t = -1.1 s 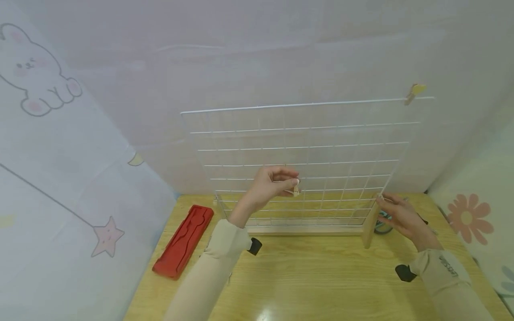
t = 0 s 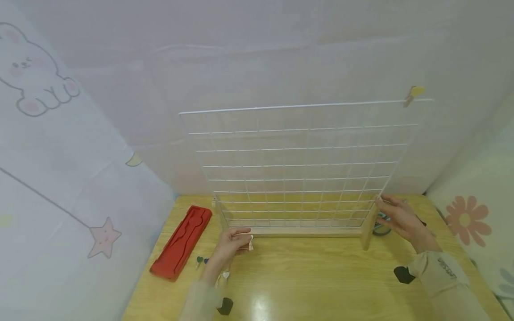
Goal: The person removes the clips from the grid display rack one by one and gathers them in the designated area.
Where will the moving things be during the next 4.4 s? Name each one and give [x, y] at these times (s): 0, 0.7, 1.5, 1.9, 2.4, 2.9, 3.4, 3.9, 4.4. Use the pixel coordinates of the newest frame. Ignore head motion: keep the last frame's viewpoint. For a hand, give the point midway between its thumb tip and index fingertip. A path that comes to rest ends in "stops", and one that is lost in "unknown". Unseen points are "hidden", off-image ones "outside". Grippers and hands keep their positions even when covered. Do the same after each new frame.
white heart wooden clip: [251, 242] [214, 271] [207, 279] [209, 278] [208, 279] [208, 279] [208, 279] [208, 279] hidden
left hand: [245, 234] [206, 264] [199, 275] [200, 275] [196, 274] [226, 250] [268, 225] [304, 195] [341, 161]

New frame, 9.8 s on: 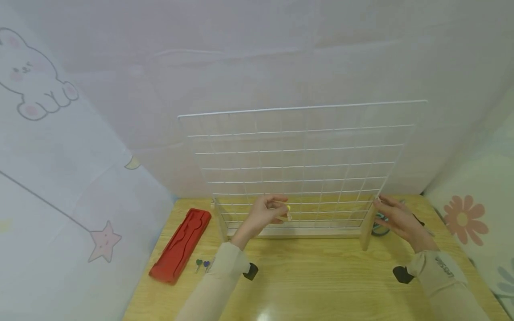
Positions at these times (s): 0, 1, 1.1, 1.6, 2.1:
yellow heart wooden clip: [288, 213] [235, 264] [230, 267] [198, 285] [196, 285]
left hand: [282, 205] [227, 256] [221, 261] [191, 277] [188, 282]

